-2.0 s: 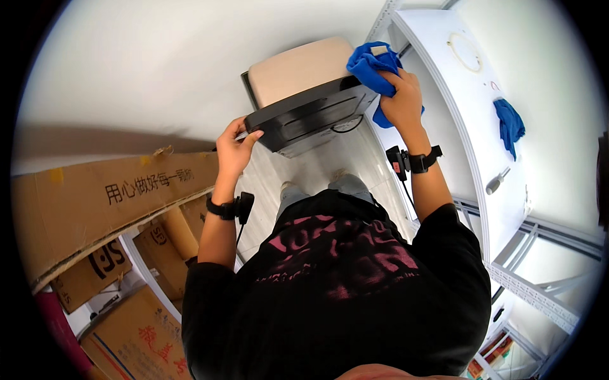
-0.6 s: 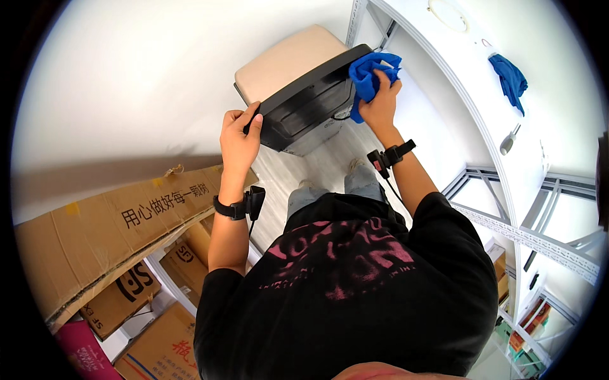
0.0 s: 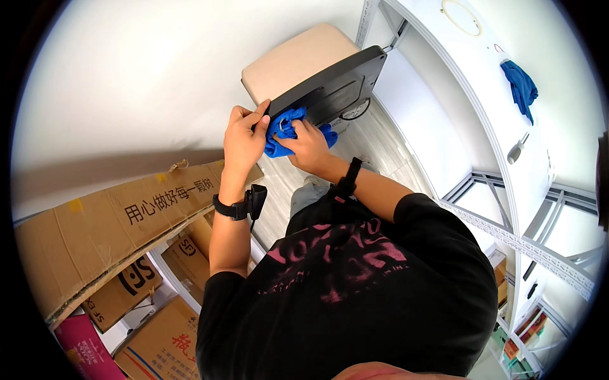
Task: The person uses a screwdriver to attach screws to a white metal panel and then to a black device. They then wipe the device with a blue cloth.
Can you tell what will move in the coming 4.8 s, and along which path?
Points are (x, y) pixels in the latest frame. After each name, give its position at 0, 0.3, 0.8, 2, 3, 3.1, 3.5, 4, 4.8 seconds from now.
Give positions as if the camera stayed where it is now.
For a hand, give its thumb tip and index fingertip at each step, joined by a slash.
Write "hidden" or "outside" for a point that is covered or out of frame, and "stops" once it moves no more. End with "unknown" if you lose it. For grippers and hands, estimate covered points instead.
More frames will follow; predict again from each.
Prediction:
blue cleaning cloth: (286, 129) (365, 88) (328, 116) (292, 130) (292, 144) (295, 145) (325, 128) (291, 147) (349, 114)
left hand: (267, 117)/(267, 101) (263, 119)/(264, 104) (262, 126)/(265, 107) (250, 141)/(253, 127) (283, 150)/(256, 143) (282, 151)/(258, 143) (274, 154)/(253, 147) (271, 156)/(253, 144) (278, 155)/(259, 157)
right hand: (294, 145)/(280, 137) (362, 100)/(362, 83) (331, 132)/(322, 114) (299, 147)/(281, 136) (298, 150)/(285, 151) (298, 154)/(289, 153) (326, 135)/(318, 131) (297, 153)/(290, 148) (349, 116)/(348, 114)

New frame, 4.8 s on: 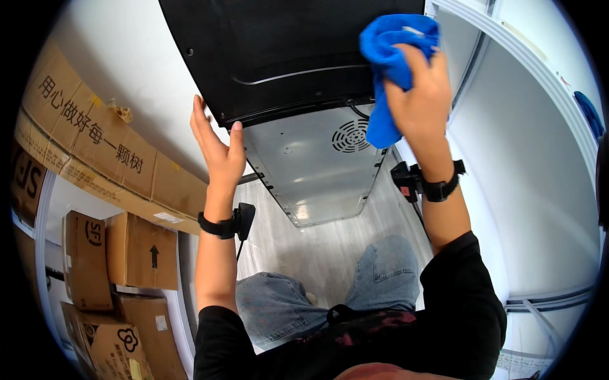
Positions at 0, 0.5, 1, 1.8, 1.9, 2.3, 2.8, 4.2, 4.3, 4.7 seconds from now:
blue cleaning cloth: (395, 57) (349, 80) (411, 42) (327, 73) (305, 83) (244, 20) (227, 39) outside outside (323, 90)
left hand: (235, 120)/(204, 94) (309, 115)/(316, 76) (319, 112)/(315, 75) (201, 79)/(210, 77) (201, 81)/(219, 87) (210, 83)/(221, 83) (209, 81)/(218, 79) (202, 81)/(208, 74) (206, 84)/(209, 72) (226, 116)/(212, 99)
right hand: (392, 74)/(394, 47) (361, 108)/(351, 91) (423, 67)/(413, 39) (352, 89)/(334, 63) (326, 91)/(306, 75) (269, 20)/(242, 9) (256, 36)/(225, 24) outside (424, 6)/outside (350, 108)/(335, 74)

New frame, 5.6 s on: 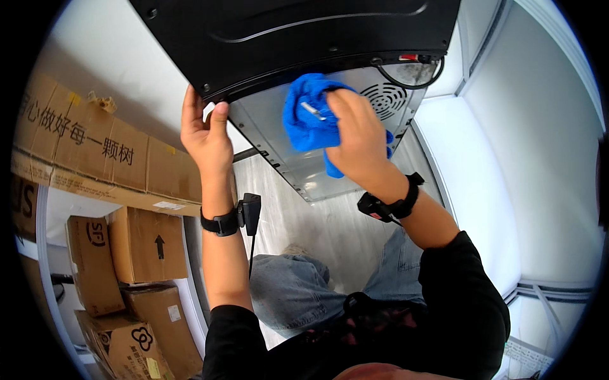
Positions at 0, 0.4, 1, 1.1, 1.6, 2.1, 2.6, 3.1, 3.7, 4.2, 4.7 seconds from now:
blue cleaning cloth: (313, 112) (358, 113) (271, 154) (278, 158) (266, 135) (405, 118) (408, 115) (413, 121) (350, 123) (287, 155) (297, 169)
left hand: (221, 102)/(194, 83) (214, 121)/(199, 105) (245, 141)/(236, 128) (247, 137)/(237, 126) (248, 129)/(237, 116) (227, 125)/(219, 119) (230, 128)/(222, 124) (235, 126)/(228, 121) (234, 132)/(226, 126) (247, 134)/(239, 127) (269, 142)/(258, 133)
right hand: (332, 129)/(327, 94) (359, 127)/(372, 96) (289, 160)/(271, 139) (295, 164)/(278, 145) (280, 143)/(268, 120) (399, 129)/(421, 105) (411, 121)/(422, 98) (410, 127)/(420, 104) (356, 141)/(359, 113) (303, 163)/(286, 146) (310, 175)/(296, 164)

